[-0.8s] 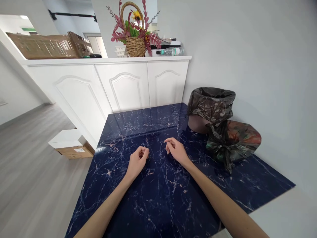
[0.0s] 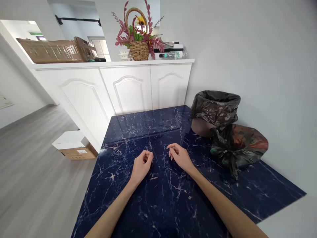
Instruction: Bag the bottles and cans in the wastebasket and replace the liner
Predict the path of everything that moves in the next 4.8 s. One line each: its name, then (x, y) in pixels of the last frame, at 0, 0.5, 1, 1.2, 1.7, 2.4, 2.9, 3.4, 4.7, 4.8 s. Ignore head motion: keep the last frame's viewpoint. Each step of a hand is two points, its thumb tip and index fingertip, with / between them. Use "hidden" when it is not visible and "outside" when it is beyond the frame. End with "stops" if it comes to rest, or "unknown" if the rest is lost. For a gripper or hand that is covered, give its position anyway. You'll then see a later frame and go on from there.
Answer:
filled black plastic trash bag: (239, 147) (239, 147) (239, 147) (239, 147) (240, 148) (177, 155) (172, 153) (171, 151) (170, 155) (172, 162)
left hand: (153, 153)/(152, 159) (153, 153)/(152, 159) (154, 152)/(152, 159) (154, 152)/(152, 158) (155, 152)/(153, 159) (162, 169)/(163, 161) (153, 159)/(153, 160) (144, 154)/(144, 152) (143, 154)/(142, 152) (147, 154)/(144, 155)
right hand: (170, 148)/(167, 149) (170, 149)/(168, 150) (242, 145)/(238, 143) (240, 150)/(236, 145) (228, 155)/(229, 153) (165, 167)/(162, 166) (170, 163)/(166, 159) (179, 156)/(176, 153) (194, 170)/(190, 167) (195, 179)/(190, 179)

